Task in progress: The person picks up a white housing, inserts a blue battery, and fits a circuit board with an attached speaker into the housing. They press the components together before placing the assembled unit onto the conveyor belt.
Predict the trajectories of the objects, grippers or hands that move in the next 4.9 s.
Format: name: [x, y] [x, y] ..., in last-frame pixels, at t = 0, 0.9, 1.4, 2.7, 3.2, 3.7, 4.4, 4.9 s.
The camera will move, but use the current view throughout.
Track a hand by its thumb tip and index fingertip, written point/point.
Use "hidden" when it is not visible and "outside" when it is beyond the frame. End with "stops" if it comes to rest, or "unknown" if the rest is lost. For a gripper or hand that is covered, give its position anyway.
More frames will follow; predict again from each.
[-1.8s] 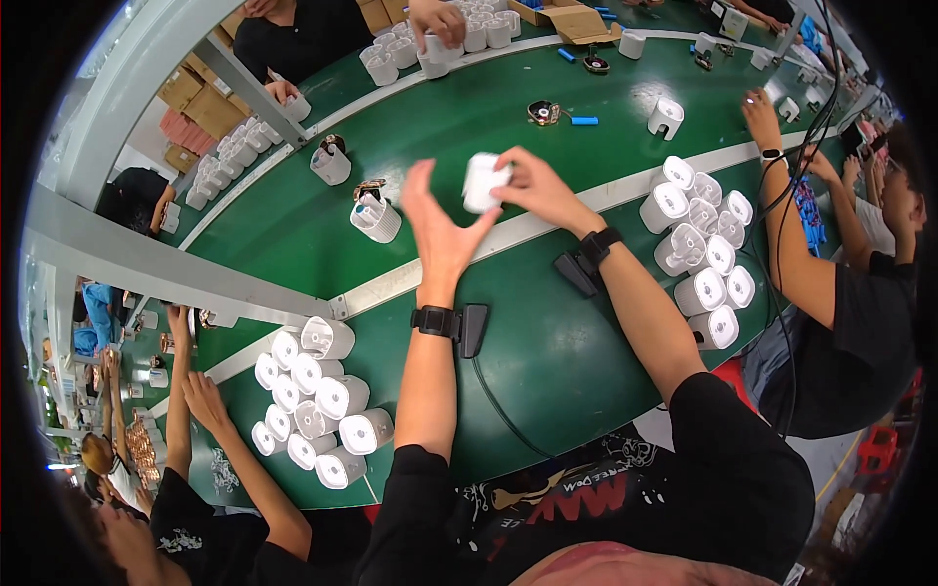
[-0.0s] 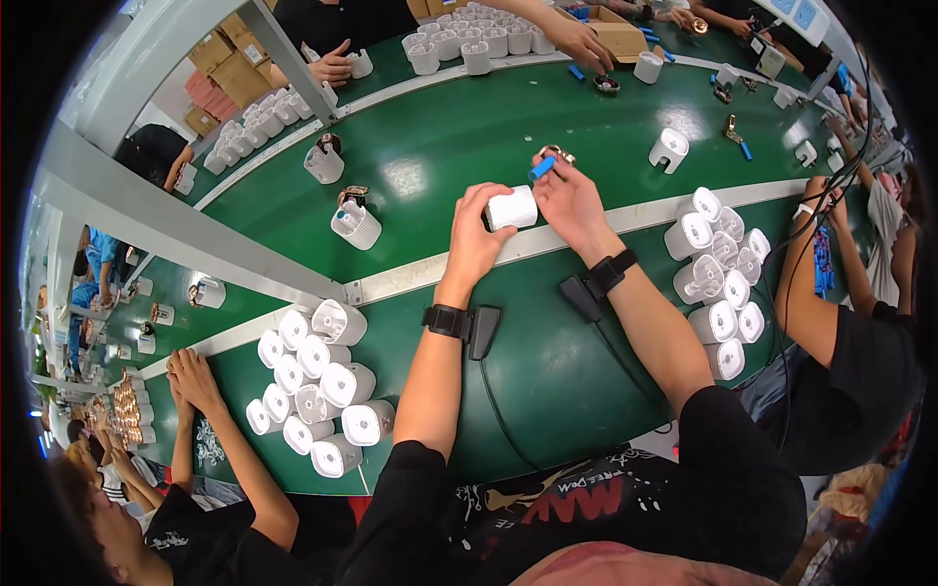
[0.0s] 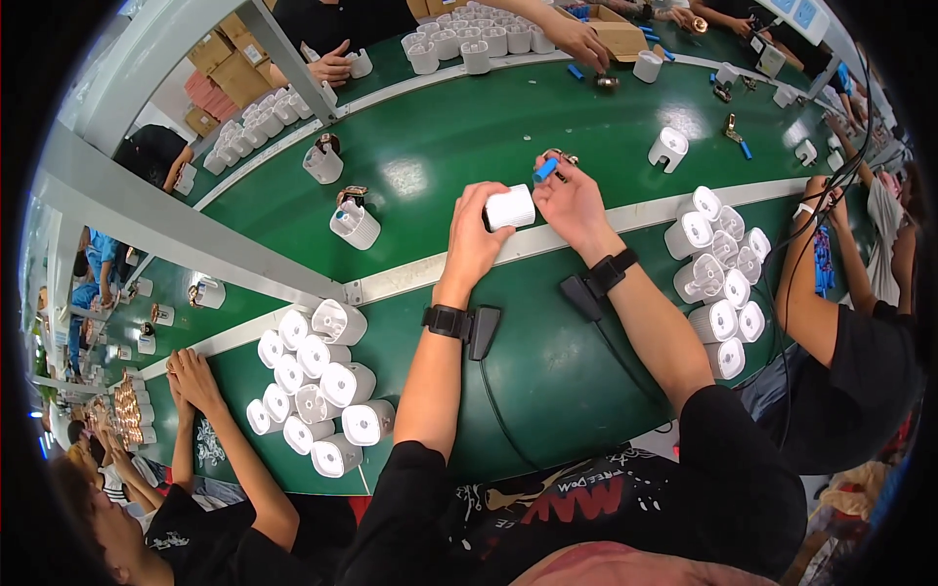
white plastic housing: [510, 208] [506, 196] [488, 201] [472, 198] [410, 203] [312, 245] stops
speaker and circuit board with blue battery: [554, 164] [557, 161] [547, 172] [493, 190] [415, 185] [395, 189] stops
white plastic housing: [668, 148] [668, 148] [668, 148] [668, 148] [608, 155] [526, 193] [508, 201] [512, 205]
left hand: [510, 230]/[505, 184] [516, 222]/[485, 183] [493, 214]/[459, 191] [484, 211]/[453, 183] [426, 210]/[369, 197] [520, 220]/[478, 165] [512, 219]/[484, 185] [516, 225]/[490, 187]
right hand: [559, 162]/[551, 155] [528, 178]/[529, 172] [519, 189]/[527, 189] [490, 226]/[479, 199] [589, 163]/[607, 139] [527, 179]/[523, 187] [597, 160]/[599, 160] [586, 169]/[588, 170]

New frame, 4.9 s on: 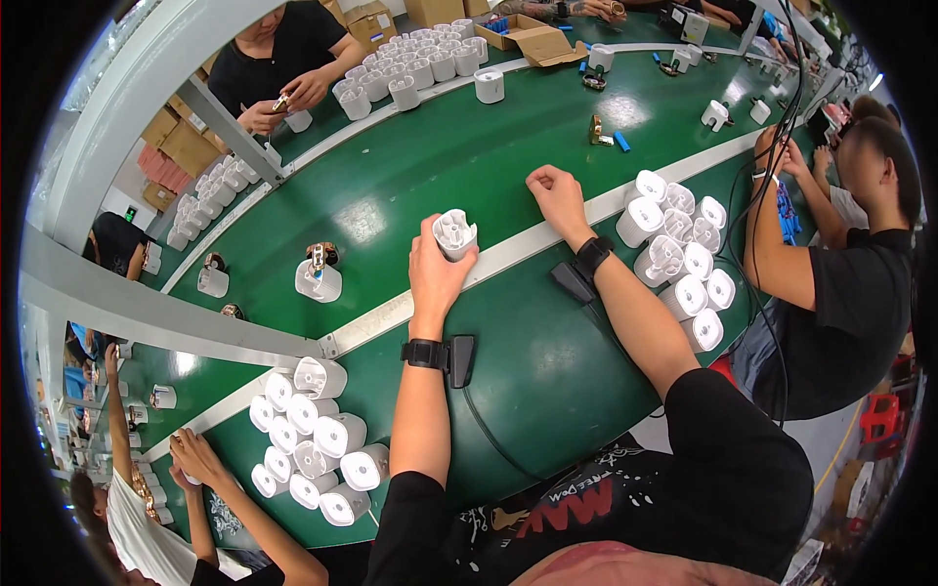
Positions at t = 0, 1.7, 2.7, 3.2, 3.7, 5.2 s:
speaker and circuit board with blue battery: [602, 133] [602, 133] [538, 153] [498, 173] [488, 180] [469, 207]
right hand: [529, 180]/[531, 181] [575, 171]/[590, 150] [560, 169]/[568, 156] [503, 169]/[489, 169] [469, 197]/[462, 188] [474, 274]/[443, 219]

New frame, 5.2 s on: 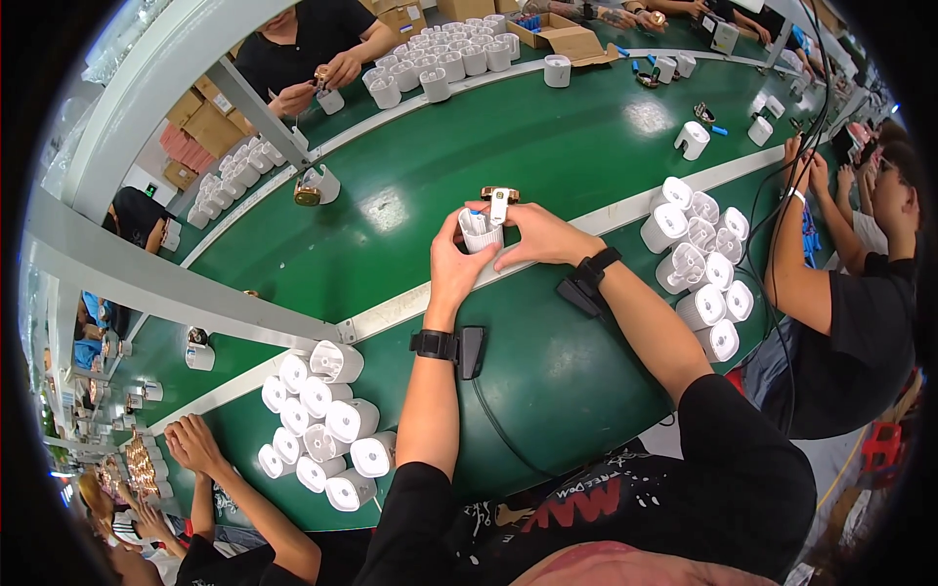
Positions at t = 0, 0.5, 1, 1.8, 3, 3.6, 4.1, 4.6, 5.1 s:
white plastic housing: [479, 230] [483, 229] [481, 226] [409, 227] [320, 277] stops
speaker and circuit board with blue battery: [498, 202] [500, 200] [500, 201] [423, 204] [316, 255] stops
white plastic housing: [692, 139] [692, 139] [692, 139] [692, 139] [692, 139] [620, 157] [591, 162] [437, 255] [443, 250]
left hand: [498, 244]/[477, 210] [497, 244]/[477, 210] [496, 239]/[470, 206] [437, 229]/[402, 216] [471, 239]/[466, 229] [468, 238]/[464, 229] [469, 238]/[463, 230] [506, 254]/[477, 196] [497, 250]/[465, 205]
right hand: [498, 269]/[470, 212] [493, 266]/[469, 210] [492, 248]/[470, 200] [520, 222]/[514, 198] [573, 174]/[575, 170] [602, 160]/[631, 136] [600, 161]/[624, 151] [498, 216]/[505, 216] [493, 218]/[495, 219]

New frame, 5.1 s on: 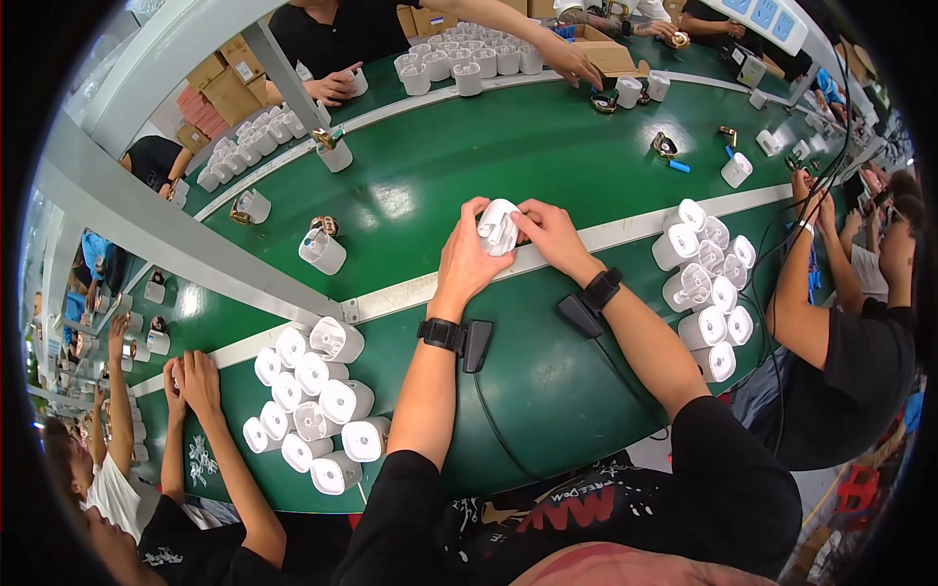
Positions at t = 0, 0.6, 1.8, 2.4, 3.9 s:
speaker and circuit board with blue battery: [667, 148] [667, 148] [667, 148] [636, 153] [605, 164]
left hand: [512, 249]/[485, 200] [512, 247]/[488, 205] [491, 237]/[473, 203] [492, 236]/[470, 206] [492, 239]/[471, 215]
right hand: [511, 217]/[512, 219] [515, 214]/[513, 219] [542, 197]/[542, 196] [604, 178]/[620, 162] [600, 156]/[586, 155]

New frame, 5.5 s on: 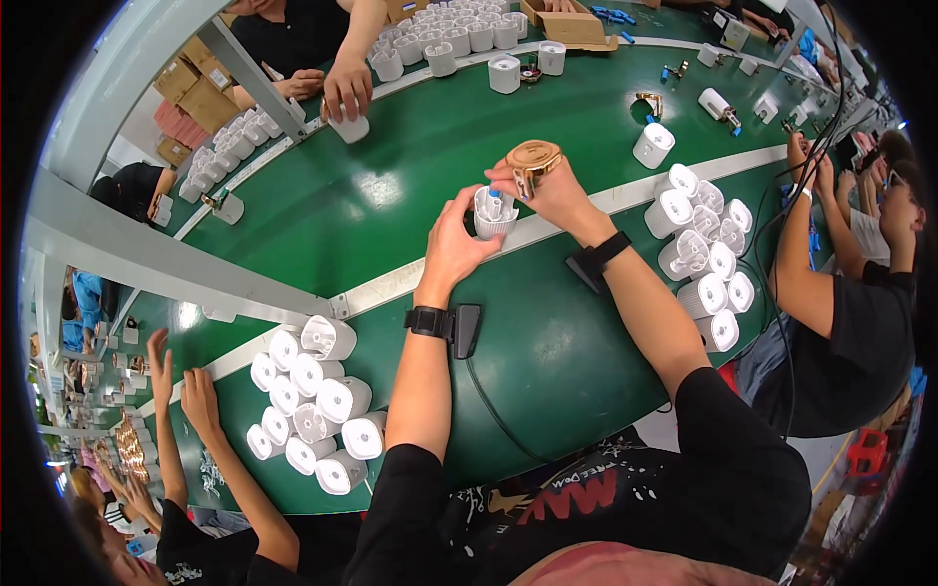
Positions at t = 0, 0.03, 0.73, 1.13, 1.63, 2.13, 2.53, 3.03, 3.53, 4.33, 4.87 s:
white plastic housing: hidden hidden [496, 212] [499, 213] [499, 213] [499, 209] [478, 202] [406, 198] [308, 255] stops
speaker and circuit board with blue battery: [529, 164] [526, 166] [505, 167] [506, 166] [505, 169] [499, 162] [479, 160] [405, 162] [299, 222] stops
white plastic housing: [654, 145] [654, 145] [654, 145] [654, 145] [654, 145] [654, 145] [654, 145] [601, 154] [522, 185] [514, 193] [510, 204]
speaker and circuit board with blue battery: [648, 105] [648, 105] [648, 105] [648, 105] [648, 105] [648, 105] [648, 105] [648, 105] [648, 105] [568, 133] [547, 152]
right hand: [496, 185]/[492, 169] [494, 187]/[491, 172] [492, 188]/[501, 195] [492, 184]/[501, 196] [490, 189]/[497, 193] [498, 187]/[501, 183] [526, 161]/[534, 159] [564, 158]/[585, 134] [502, 166]/[495, 185] [547, 153]/[550, 147] [528, 154]/[516, 153]

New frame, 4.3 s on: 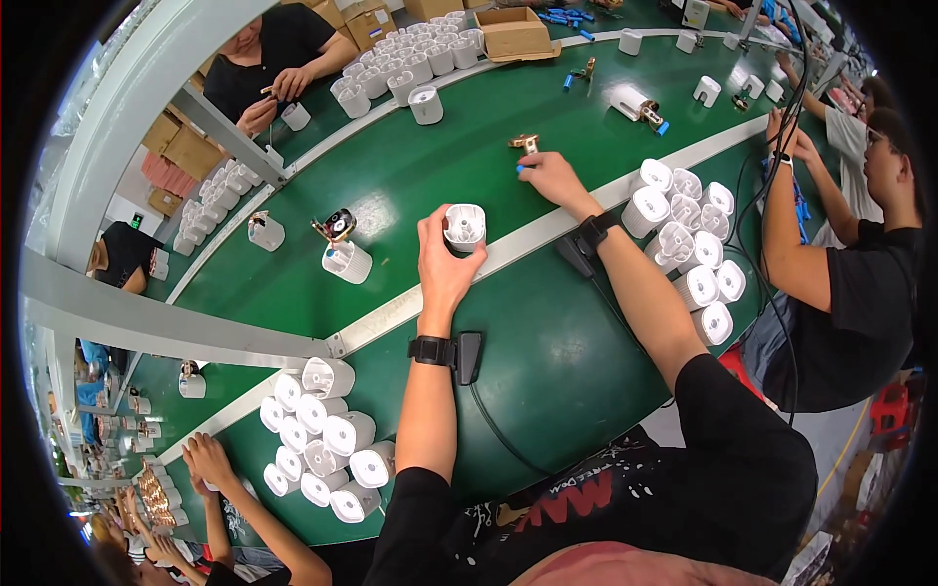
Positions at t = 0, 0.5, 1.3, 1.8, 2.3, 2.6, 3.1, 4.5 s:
white plastic housing: [465, 227] [462, 236] [451, 242] [459, 238] [446, 240] [450, 238] [442, 238] [341, 259]
speaker and circuit board with blue battery: [525, 149] [495, 177] [464, 188] [480, 179] [474, 186] [473, 186] [447, 202] [365, 241]
speaker and circuit board with blue battery: [651, 116] [651, 116] [651, 116] [651, 116] [651, 116] [651, 116] [651, 116] [568, 146]
left hand: [480, 244]/[451, 206] [486, 246]/[459, 207] [491, 245]/[436, 213] [493, 251]/[449, 217] [486, 247]/[443, 215] [489, 247]/[446, 216] [482, 244]/[443, 217] [369, 242]/[322, 262]
right hand: [517, 168]/[521, 161] [496, 173]/[485, 174] [466, 218]/[466, 204] [473, 204]/[478, 194] [473, 207]/[476, 201] [473, 209]/[477, 202] [470, 238]/[468, 225] [573, 151]/[582, 145]

